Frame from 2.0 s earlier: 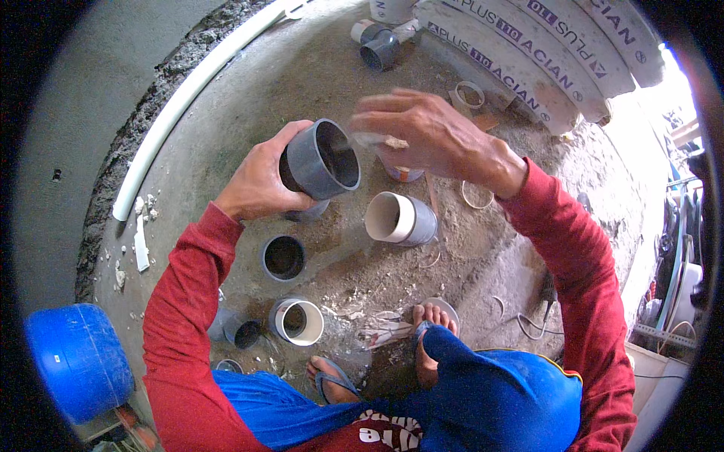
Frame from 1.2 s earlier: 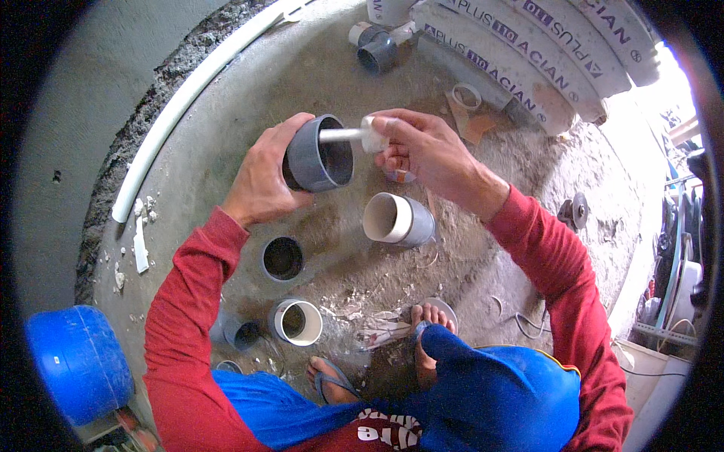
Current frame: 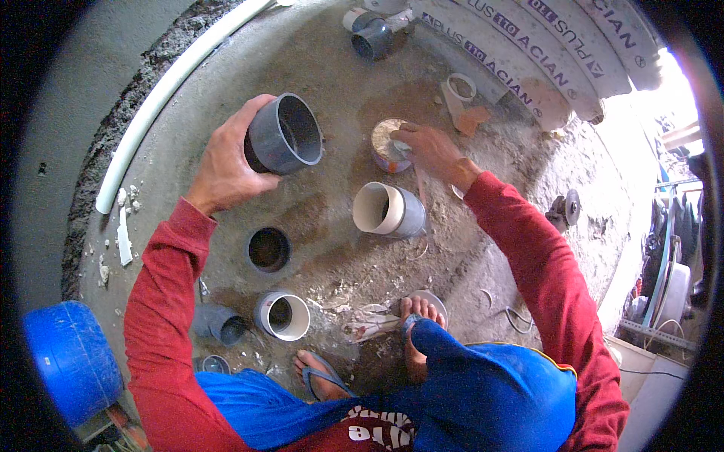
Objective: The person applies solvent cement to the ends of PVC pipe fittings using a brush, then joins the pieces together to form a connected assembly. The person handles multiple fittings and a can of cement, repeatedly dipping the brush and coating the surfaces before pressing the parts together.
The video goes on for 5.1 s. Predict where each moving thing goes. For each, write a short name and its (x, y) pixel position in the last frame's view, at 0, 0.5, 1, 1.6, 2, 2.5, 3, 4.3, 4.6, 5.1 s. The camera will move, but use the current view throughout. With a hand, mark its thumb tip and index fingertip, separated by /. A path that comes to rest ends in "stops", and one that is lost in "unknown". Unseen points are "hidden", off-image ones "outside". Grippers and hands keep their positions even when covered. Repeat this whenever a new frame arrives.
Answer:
gray PVC tee fitting: (282, 136) (275, 137) (283, 142) (295, 142) (313, 139) (313, 159) (307, 169) (299, 136) stops
white cap with applicator brush: (402, 146) (420, 171) (390, 144) (418, 126) (433, 134) (360, 99) (344, 116) (341, 119) (355, 131) (352, 138)
left hand: (278, 170)/(276, 97) (274, 170)/(268, 101) (278, 180)/(279, 108) (294, 173)/(290, 109) (312, 167)/(309, 106) (302, 186)/(316, 119) (291, 200)/(316, 127) (300, 179)/(298, 99) (292, 172)/(297, 97) (291, 172)/(295, 97)
right hand: (409, 157)/(395, 140) (421, 181)/(415, 161) (394, 149)/(387, 135) (422, 121)/(424, 117) (443, 125)/(435, 125) (371, 115)/(368, 85) (366, 137)/(345, 105) (357, 107)/(340, 112) (363, 138)/(342, 115) (366, 151)/(342, 121)

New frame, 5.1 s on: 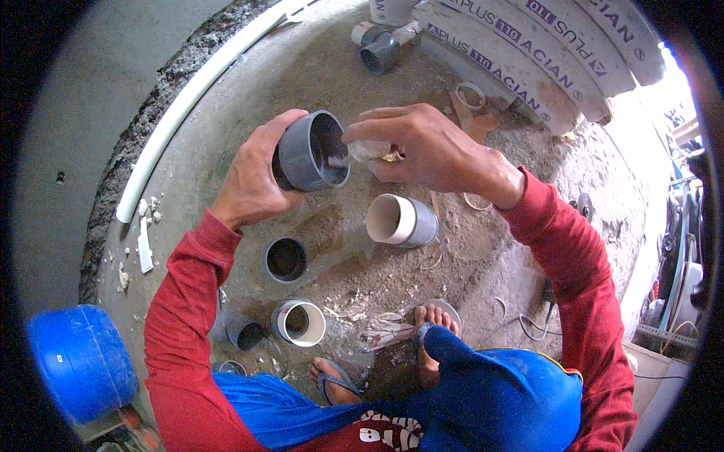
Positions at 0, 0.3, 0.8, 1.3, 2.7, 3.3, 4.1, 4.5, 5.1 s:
gray PVC tee fitting: (310, 153) (312, 153) (314, 155) (318, 165) (290, 160) (283, 163) (301, 159) (316, 152) (320, 177)
white cap with applicator brush: (359, 153) (355, 132) (359, 152) (351, 124) (404, 160) (439, 187) (429, 137) (449, 130) (359, 108)
solvent cement can: (396, 159) (396, 159) (396, 159) (396, 159) (394, 157) (417, 163) (403, 155) stops
left hand: (305, 186)/(306, 115) (305, 186)/(305, 115) (306, 190)/(307, 118) (317, 202)/(316, 126) (290, 190)/(283, 126) (283, 196)/(276, 129) (299, 190)/(293, 127) (315, 182)/(312, 120) (303, 202)/(319, 134)
right hand: (373, 165)/(349, 137) (367, 123)/(353, 117) (369, 146)/(359, 136) (376, 137)/(348, 109) (410, 166)/(398, 151) (439, 199)/(436, 178) (431, 129)/(436, 120) (456, 121)/(450, 123) (364, 124)/(366, 95)

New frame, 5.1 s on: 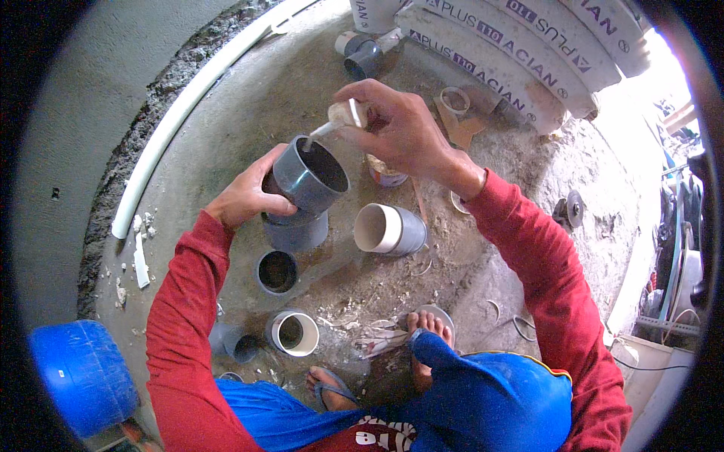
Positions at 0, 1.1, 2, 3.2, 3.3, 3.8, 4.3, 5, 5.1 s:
gray PVC tee fitting: (304, 190) (293, 193) (290, 187) (290, 180) (287, 174) (290, 180) (274, 173) stops
white cap with applicator brush: (338, 121) (336, 157) (339, 153) (333, 163) (337, 174) (335, 149) (411, 136) (396, 164) (403, 175)
left hand: (288, 216)/(303, 147) (277, 219)/(298, 152) (281, 219)/(293, 146) (292, 219)/(291, 145) (289, 212)/(287, 140) (287, 215)/(290, 143) (274, 205)/(268, 140) (268, 211)/(267, 140) (266, 211)/(265, 140)
right hand: (343, 137)/(345, 107) (343, 142)/(337, 150) (340, 167)/(317, 139) (350, 142)/(343, 150) (344, 162)/(341, 165) (340, 166)/(322, 139) (412, 144)/(404, 123) (401, 174)/(390, 157) (408, 184)/(397, 164)

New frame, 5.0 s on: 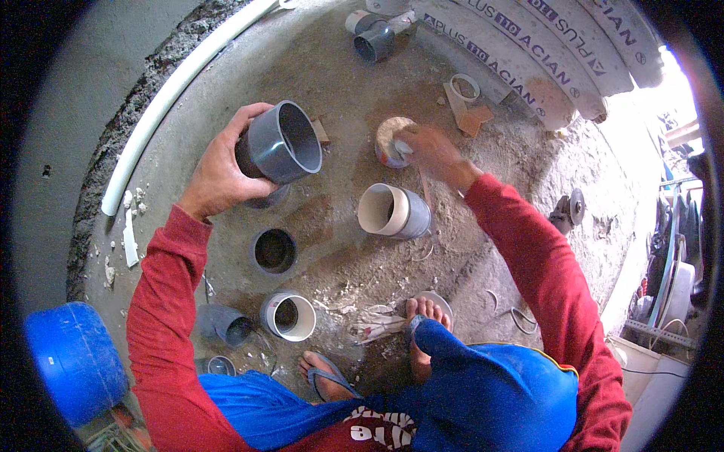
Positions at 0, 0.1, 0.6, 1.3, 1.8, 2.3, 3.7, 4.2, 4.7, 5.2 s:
gray PVC tee fitting: (277, 149) (277, 148) (277, 151) (281, 146) (306, 137) (317, 145) (304, 151) (300, 150) (301, 157) (299, 151)
white cap with applicator brush: (403, 146) (410, 157) (401, 141) (428, 125) (445, 122) (381, 105) (367, 100) (366, 135) (355, 126) (367, 134)
left hand: (272, 186)/(275, 110) (270, 185)/(273, 109) (274, 185)/(275, 115) (279, 180)/(276, 112) (302, 165)/(303, 101) (308, 173)/(320, 106) (294, 185)/(307, 110) (288, 187)/(303, 106) (283, 187)/(306, 115) (288, 185)/(302, 110)
right hand: (407, 156)/(397, 138) (414, 167)/(405, 146) (406, 145)/(392, 131) (430, 119)/(434, 112) (456, 114)/(448, 118) (384, 114)/(380, 82) (380, 84)/(370, 96) (363, 147)/(360, 120) (373, 144)/(340, 114) (374, 152)/(355, 120)

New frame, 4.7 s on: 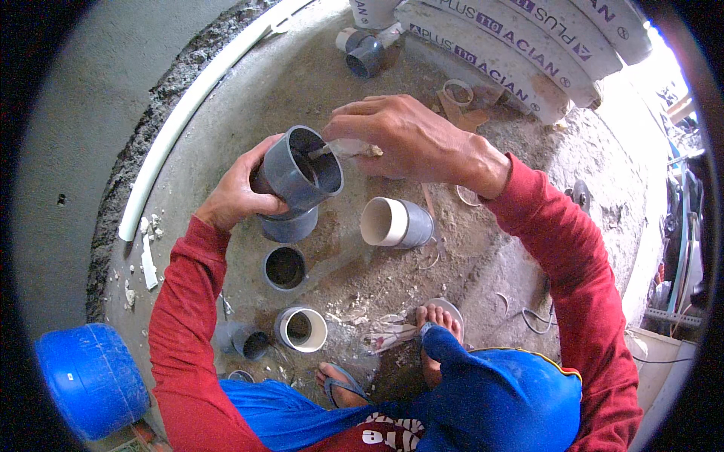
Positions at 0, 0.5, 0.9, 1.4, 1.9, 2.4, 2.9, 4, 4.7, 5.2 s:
gray PVC tee fitting: (296, 180) (294, 175) (299, 170) (315, 186) (322, 198) (313, 204) (306, 155) (320, 135) (294, 142) (285, 144)
white cap with applicator brush: (340, 147) (352, 153) (375, 117) (403, 144) (397, 155) (398, 151) (399, 144) (371, 150) (350, 150) (366, 170)
left hand: (282, 209)/(299, 140) (286, 206)/(294, 136) (298, 203)/(293, 141) (310, 210)/(308, 160) (315, 224)/(313, 174) (311, 228)/(298, 182) (313, 175)/(280, 136) (341, 152)/(292, 139) (319, 158)/(254, 160) (312, 161)/(257, 166)
right hand: (360, 162)/(326, 138) (360, 169)/(341, 141) (388, 118)/(383, 105) (406, 152)/(392, 133) (402, 158)/(389, 148) (405, 157)/(391, 143) (402, 151)/(394, 136) (380, 162)/(380, 134) (365, 152)/(356, 140) (377, 174)/(368, 143)

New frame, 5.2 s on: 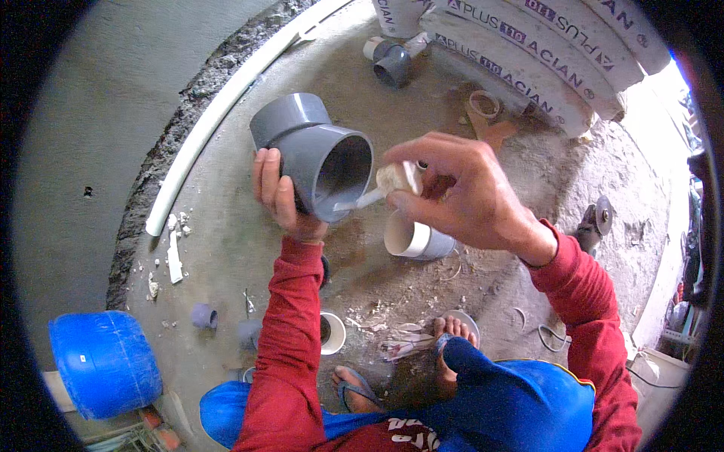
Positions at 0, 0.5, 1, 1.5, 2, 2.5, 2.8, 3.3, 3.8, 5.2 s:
gray PVC tee fitting: (311, 157) (303, 160) (297, 160) (290, 161) (291, 161) (292, 160) (301, 159) (326, 151) (313, 151) (291, 154)
white cap with applicator brush: (387, 185) (430, 156) (427, 180) (433, 185) (424, 163) (421, 160) (434, 150) (455, 133) (341, 165) (302, 169)
left hand: (337, 173)/(284, 177) (324, 170)/(273, 176) (317, 173)/(261, 177) (308, 170)/(259, 179) (311, 170)/(262, 175) (311, 169)/(260, 172) (320, 170)/(271, 166) (344, 163)/(299, 155) (342, 167)/(275, 164) (327, 171)/(243, 174)
right hand: (397, 190)/(390, 159) (432, 165)/(423, 144) (434, 186)/(425, 173) (440, 189)/(432, 182) (425, 167)/(419, 158) (419, 166)/(414, 153) (437, 147)/(436, 138) (466, 124)/(461, 123) (350, 184)/(341, 141) (308, 184)/(316, 153)

